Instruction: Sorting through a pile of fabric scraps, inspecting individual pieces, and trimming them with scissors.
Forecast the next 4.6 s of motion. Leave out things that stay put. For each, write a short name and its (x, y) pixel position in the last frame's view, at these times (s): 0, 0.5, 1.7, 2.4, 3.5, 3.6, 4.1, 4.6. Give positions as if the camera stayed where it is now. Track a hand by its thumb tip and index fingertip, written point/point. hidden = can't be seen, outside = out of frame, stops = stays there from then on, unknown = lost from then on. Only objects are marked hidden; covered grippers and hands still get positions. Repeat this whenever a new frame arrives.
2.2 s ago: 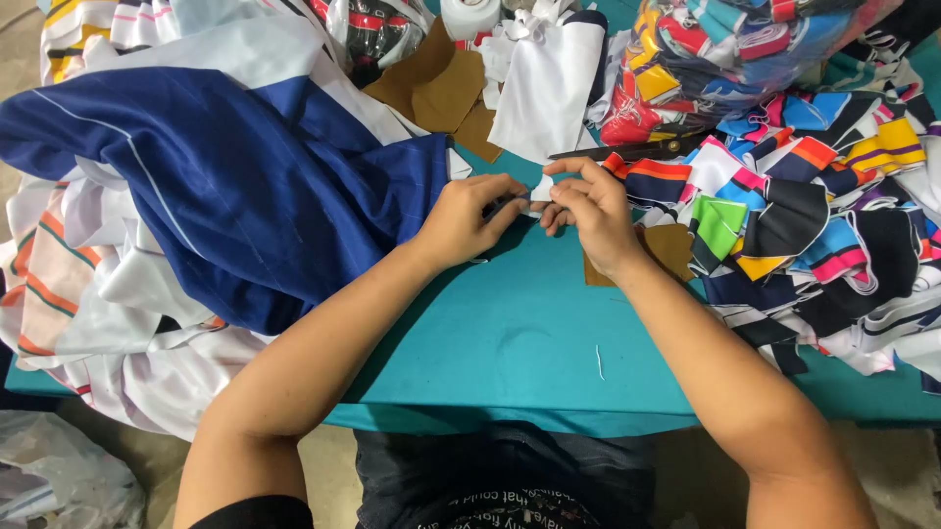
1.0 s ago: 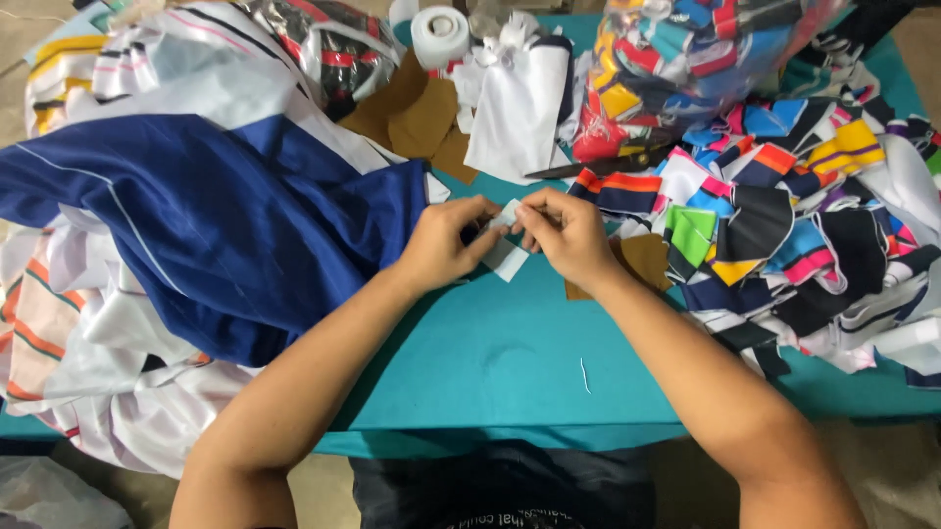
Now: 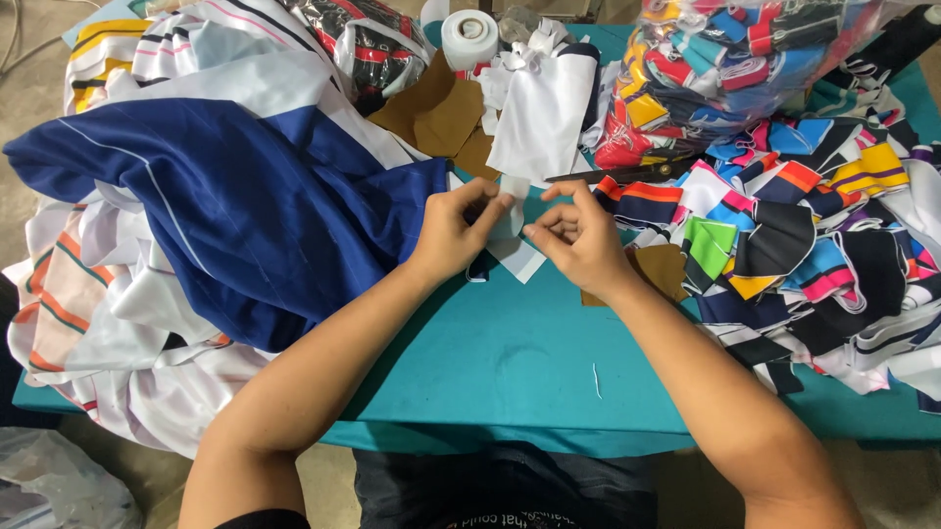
navy and white fabric strip: (510, 240) (504, 242) (516, 234) (520, 235) (517, 227) (518, 229) (523, 251) (549, 284)
left hand: (506, 201)/(505, 205) (479, 180)/(490, 171) (505, 224)/(522, 209) (511, 227)/(521, 211) (520, 232)/(523, 225) (523, 231)/(527, 224) (503, 205)/(516, 195) (517, 232)/(532, 225)
right hand: (531, 227)/(543, 200) (517, 265)/(517, 249) (539, 232)/(526, 208) (511, 252)/(516, 216) (539, 228)/(535, 207) (542, 227)/(538, 209) (588, 217)/(585, 221) (584, 211)/(572, 201)

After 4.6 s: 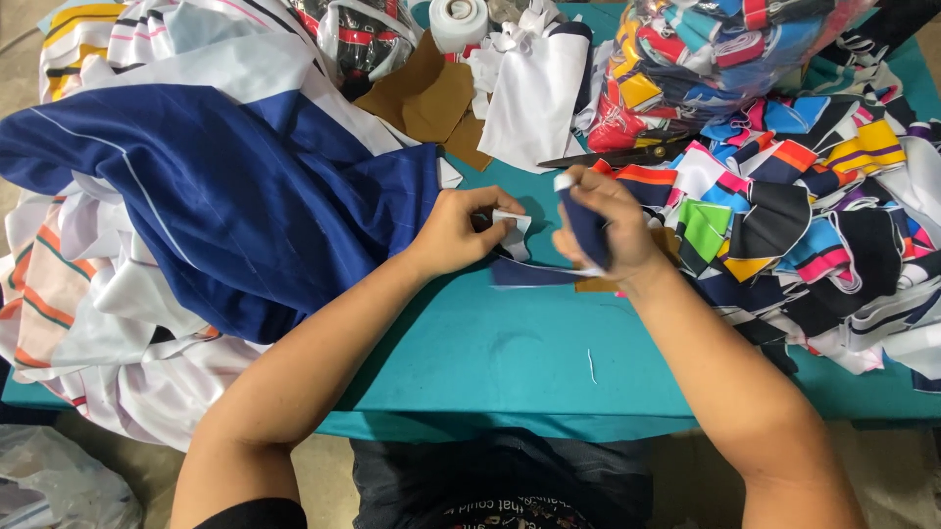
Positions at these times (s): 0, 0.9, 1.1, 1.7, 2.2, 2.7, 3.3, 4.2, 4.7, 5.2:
navy and white fabric strip: (541, 269) (523, 271) (524, 273) (523, 270) (522, 268) (522, 266) (522, 269) (523, 269) (509, 242) (482, 171)
left hand: (508, 217)/(523, 209) (513, 198)/(520, 196) (505, 193)/(516, 191) (509, 199)/(517, 201) (512, 200)/(518, 197) (510, 199)/(518, 194) (512, 198)/(522, 193) (512, 212)/(522, 192) (487, 179)/(497, 158) (381, 94)/(377, 82)
right hand: (576, 194)/(563, 184) (523, 210)/(523, 203) (515, 229)/(510, 225) (521, 211)/(523, 206) (521, 203)/(527, 189) (524, 197)/(528, 194) (520, 211)/(530, 205) (523, 213)/(529, 208) (504, 249)/(510, 200) (563, 221)/(550, 215)

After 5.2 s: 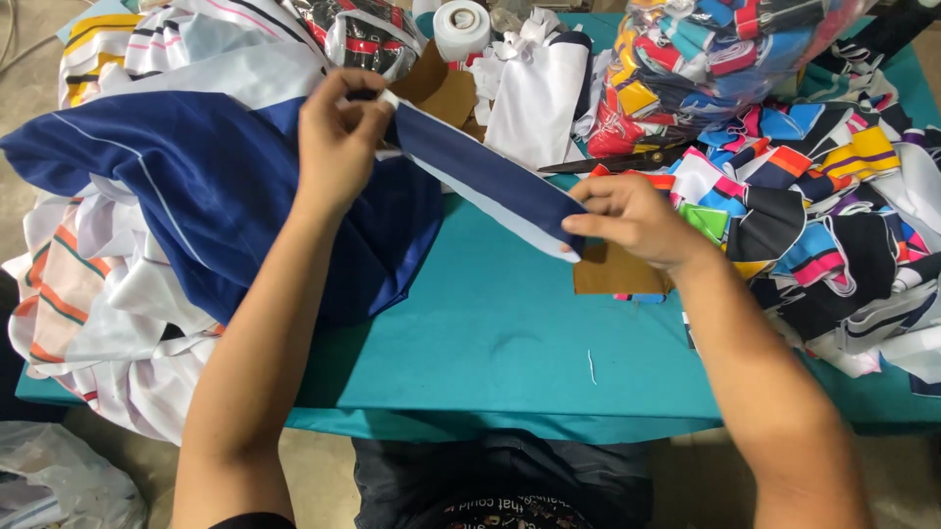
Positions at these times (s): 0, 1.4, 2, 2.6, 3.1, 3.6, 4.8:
navy and white fabric strip: (485, 176) (526, 183) (554, 181) (570, 204) (565, 220) (560, 218) (567, 210)
left hand: (388, 102)/(385, 90) (434, 154)/(434, 145) (455, 176)/(454, 173) (479, 230)/(482, 229) (479, 250)/(479, 255) (477, 241)/(475, 243) (490, 239)/(498, 227)
right hand: (565, 225)/(552, 219) (613, 179)/(614, 183) (651, 159)/(654, 159) (665, 148)/(669, 151) (650, 166)/(654, 158) (645, 175)/(646, 164) (652, 164)/(651, 167)

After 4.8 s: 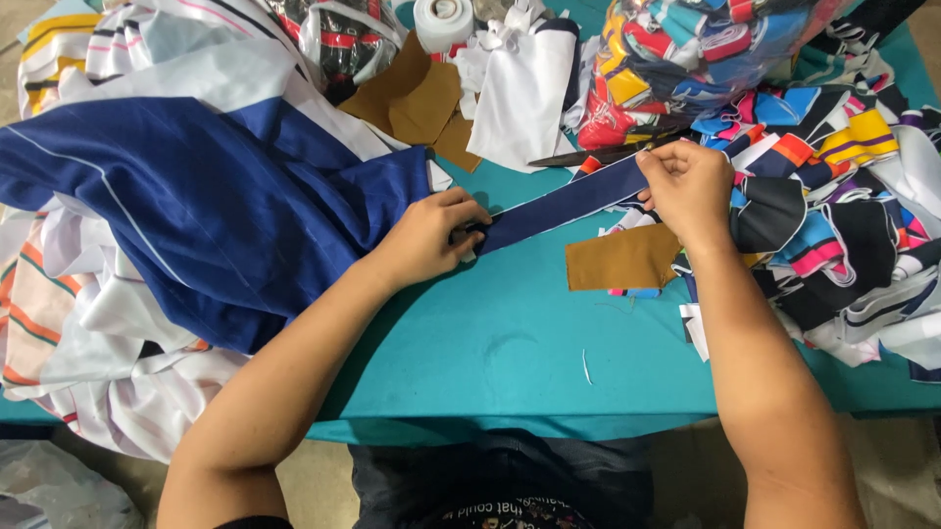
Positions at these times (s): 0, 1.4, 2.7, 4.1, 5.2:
navy and white fabric strip: (559, 206) (484, 236) (498, 225) (523, 250) (526, 242)
left hand: (480, 239)/(488, 226) (465, 223)/(478, 205) (496, 245)/(497, 174) (532, 226)/(523, 207) (527, 240)/(527, 239)
right hand: (644, 155)/(643, 158) (501, 213)/(498, 191) (526, 207)/(525, 206) (523, 191)/(525, 189) (526, 183)/(522, 179)

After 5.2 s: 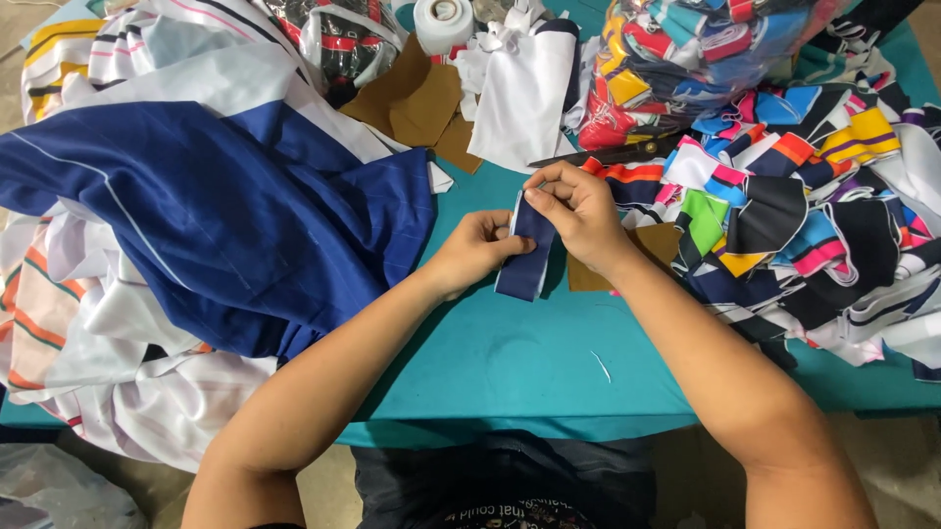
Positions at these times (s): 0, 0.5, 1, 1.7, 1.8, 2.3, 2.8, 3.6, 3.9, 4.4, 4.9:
navy and white fabric strip: (528, 247) (522, 239) (515, 239) (521, 232) (532, 220) (539, 204) (541, 205) (546, 207) (528, 241) (522, 236) (516, 233)
left hand: (529, 245)/(529, 244) (521, 217)/(532, 229) (512, 216)/(506, 240) (519, 217)/(518, 213) (534, 235)/(521, 208) (537, 255)/(543, 243) (541, 258)/(543, 250) (548, 253)/(524, 275) (528, 212)/(520, 196) (505, 209)/(511, 206) (494, 204)/(502, 201)
right hand: (527, 189)/(524, 186) (521, 198)/(522, 170) (518, 209)/(519, 176) (528, 199)/(526, 211) (534, 186)/(540, 206) (554, 174)/(550, 173) (559, 174)/(556, 178) (556, 171)/(554, 170) (528, 203)/(519, 196) (526, 199)/(516, 196) (521, 213)/(508, 193)

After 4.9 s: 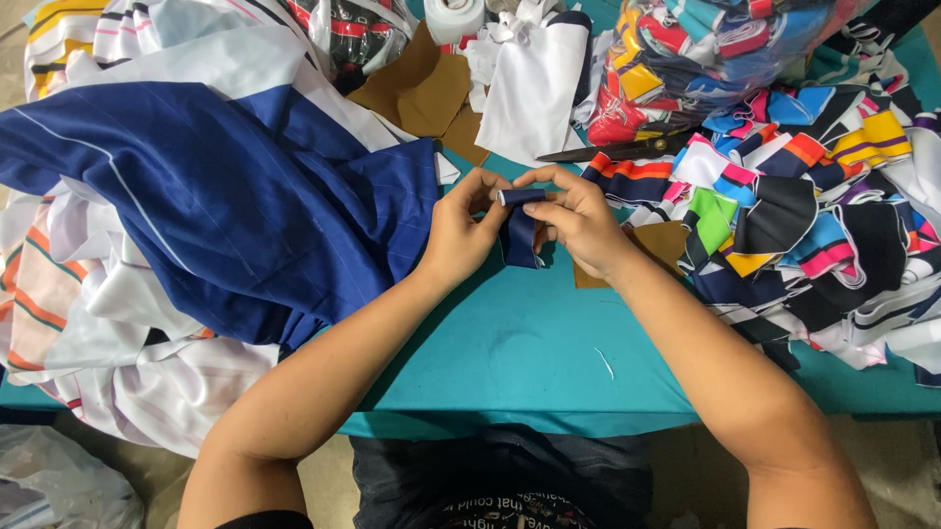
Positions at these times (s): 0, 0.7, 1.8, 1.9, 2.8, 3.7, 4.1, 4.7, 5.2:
navy and white fabric strip: (522, 225) (520, 227) (528, 216) (527, 215) (521, 214) (531, 206) stops
left hand: (501, 195)/(509, 193) (499, 190)/(512, 198) (524, 207)/(521, 210) (520, 206)/(521, 212) (512, 195)/(517, 209) (510, 208)/(506, 202) (505, 207)/(512, 203) (499, 206)/(505, 196) (520, 223)/(523, 181)
right hand: (527, 205)/(515, 185) (533, 198)/(524, 193) (536, 187)/(533, 186) (538, 185)/(533, 183) (527, 197)/(522, 196) (543, 218)/(539, 202) (542, 209)/(531, 199) (547, 206)/(535, 193) (539, 209)/(530, 204)

